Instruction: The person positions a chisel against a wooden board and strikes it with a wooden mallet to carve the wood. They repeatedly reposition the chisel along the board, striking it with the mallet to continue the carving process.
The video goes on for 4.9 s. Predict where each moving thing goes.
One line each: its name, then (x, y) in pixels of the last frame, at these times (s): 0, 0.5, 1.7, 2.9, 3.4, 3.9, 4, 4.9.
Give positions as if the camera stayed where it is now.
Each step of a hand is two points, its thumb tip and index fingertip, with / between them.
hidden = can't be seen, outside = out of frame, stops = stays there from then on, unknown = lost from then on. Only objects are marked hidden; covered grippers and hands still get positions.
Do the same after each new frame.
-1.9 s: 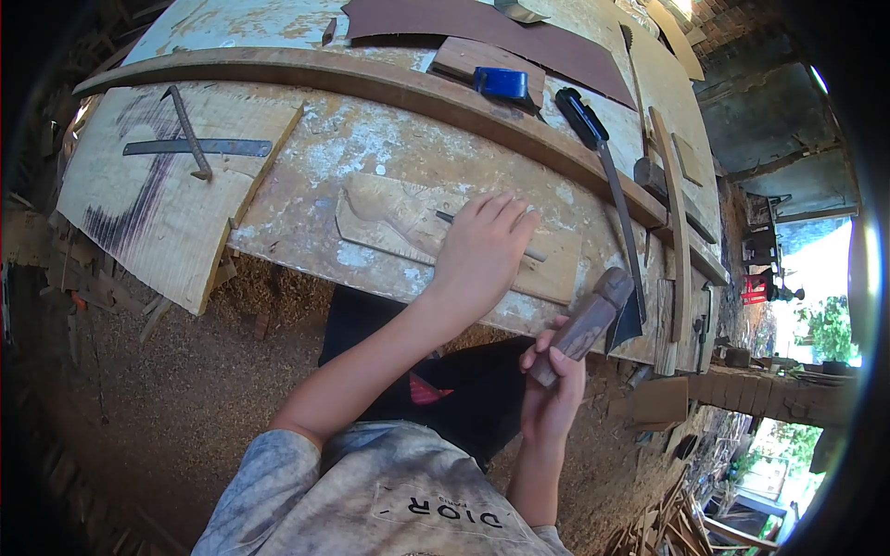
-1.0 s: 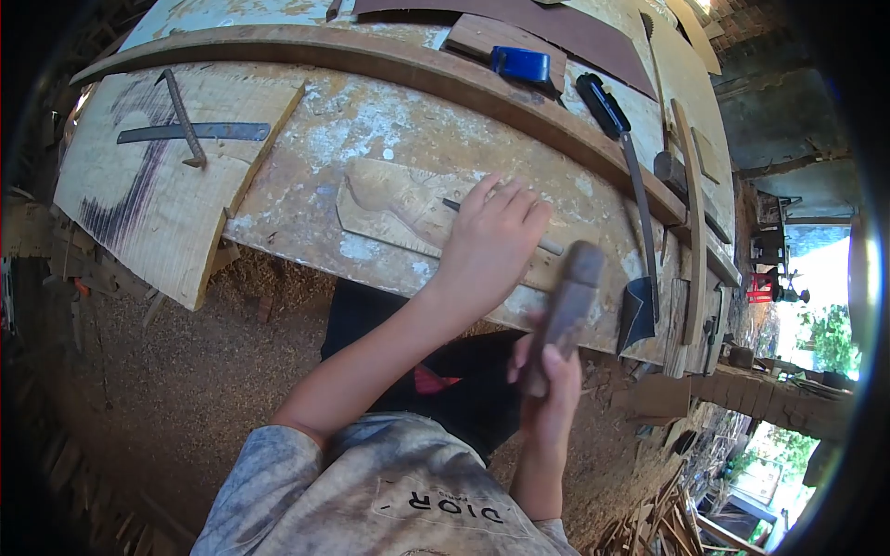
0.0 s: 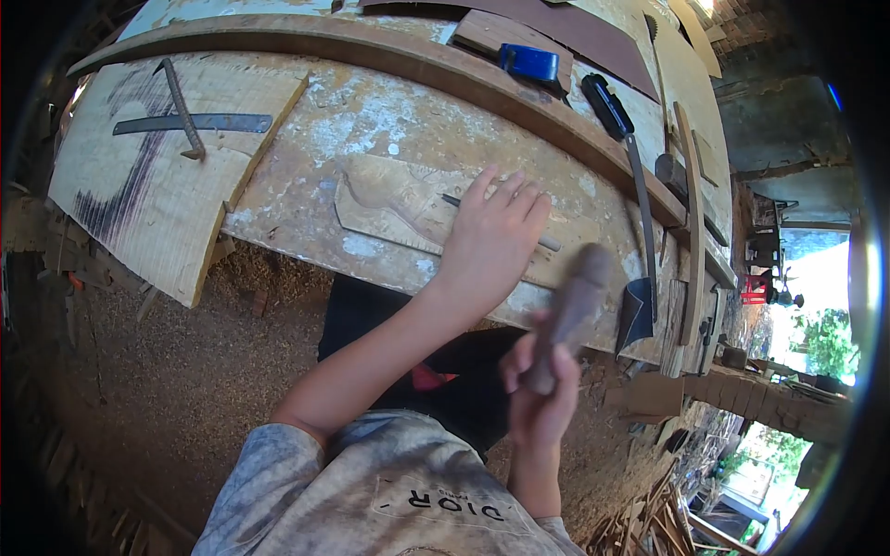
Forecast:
dark wooden mallet: (569, 317) (608, 329) (592, 338) (642, 381) (643, 380) (717, 400) (701, 383) (664, 364)
thin carving chisel: (501, 222) (498, 221) (503, 225) (619, 318) (618, 293) (621, 286) (620, 285) (614, 284)
carved light wooden board: (456, 222) (456, 222) (456, 222) (498, 252) (484, 237) stops
left hand: (521, 227)/(542, 197) (518, 227)/(539, 194) (522, 238)/(557, 210) (637, 340)/(654, 322) (637, 313)/(651, 297) (645, 304)/(646, 290) (644, 302)/(645, 288) (633, 304)/(636, 290)
right hand: (572, 344)/(549, 309) (587, 337)/(572, 303) (584, 356)/(563, 328) (633, 398)/(621, 363) (636, 395)/(624, 363) (705, 412)/(706, 372) (681, 396)/(693, 361) (661, 385)/(663, 352)

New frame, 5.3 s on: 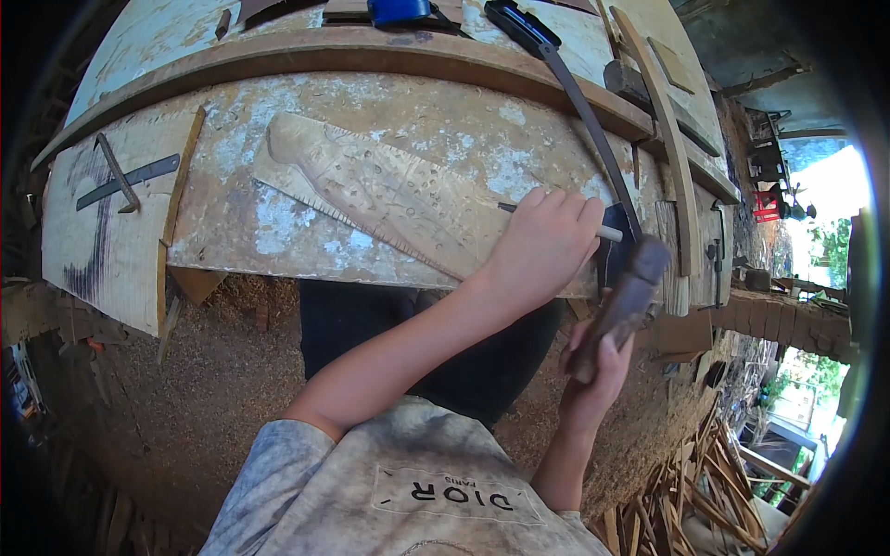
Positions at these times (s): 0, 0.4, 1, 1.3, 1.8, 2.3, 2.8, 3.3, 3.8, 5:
dark wooden mallet: (620, 309) (626, 321) (611, 355) (609, 366) (534, 344) (600, 372) (622, 359) (584, 320) (642, 343) (571, 318)
thin carving chisel: (560, 221) (559, 231) (554, 249) (551, 253) (561, 263) (548, 247) (551, 241) (549, 230) (548, 227) (556, 228)
left hand: (591, 244)/(586, 225) (591, 261)/(588, 240) (578, 280)/(575, 268) (571, 284)/(566, 278) (592, 291)/(567, 284) (577, 282)/(567, 271) (585, 271)/(572, 262) (594, 259)/(574, 250) (590, 251)/(570, 242) (584, 242)/(587, 230)
right hand: (605, 335)/(606, 296) (613, 345)/(612, 304) (587, 376)/(601, 334) (575, 385)/(604, 348) (508, 360)/(534, 336) (567, 372)/(582, 336) (592, 359)/(602, 323) (591, 346)/(591, 308) (604, 339)/(603, 303) (570, 337)/(569, 311)

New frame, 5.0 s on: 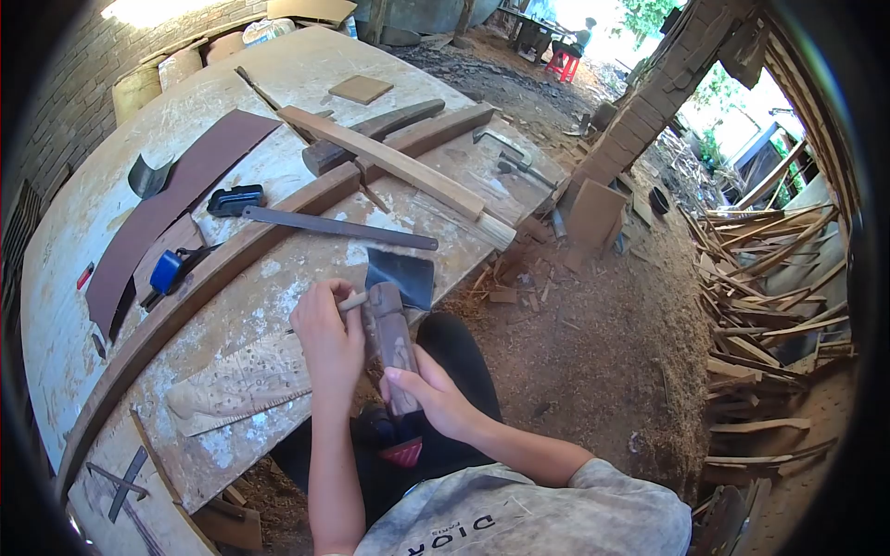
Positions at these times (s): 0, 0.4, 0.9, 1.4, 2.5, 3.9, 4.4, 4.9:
dark wooden mallet: (394, 347) (463, 310) (458, 318) (424, 321) (433, 312) (399, 303) (371, 351) (337, 396)
thin carving chisel: (328, 313) (328, 315) (325, 313) (320, 315) (314, 315) (302, 322) (292, 343) (240, 357)
left hand: (353, 300)/(346, 293) (352, 301)/(349, 291) (350, 306)/(348, 292) (341, 309)/(343, 297) (333, 308)/(335, 302) (327, 315)/(327, 312) (301, 332)/(303, 341) (244, 333)/(246, 354)
right hand: (399, 359)/(394, 343) (432, 336)/(433, 310) (431, 345)/(432, 316) (418, 349)/(412, 318) (416, 338)/(404, 315) (409, 315)/(385, 312) (379, 392)/(382, 348) (365, 426)/(325, 374)

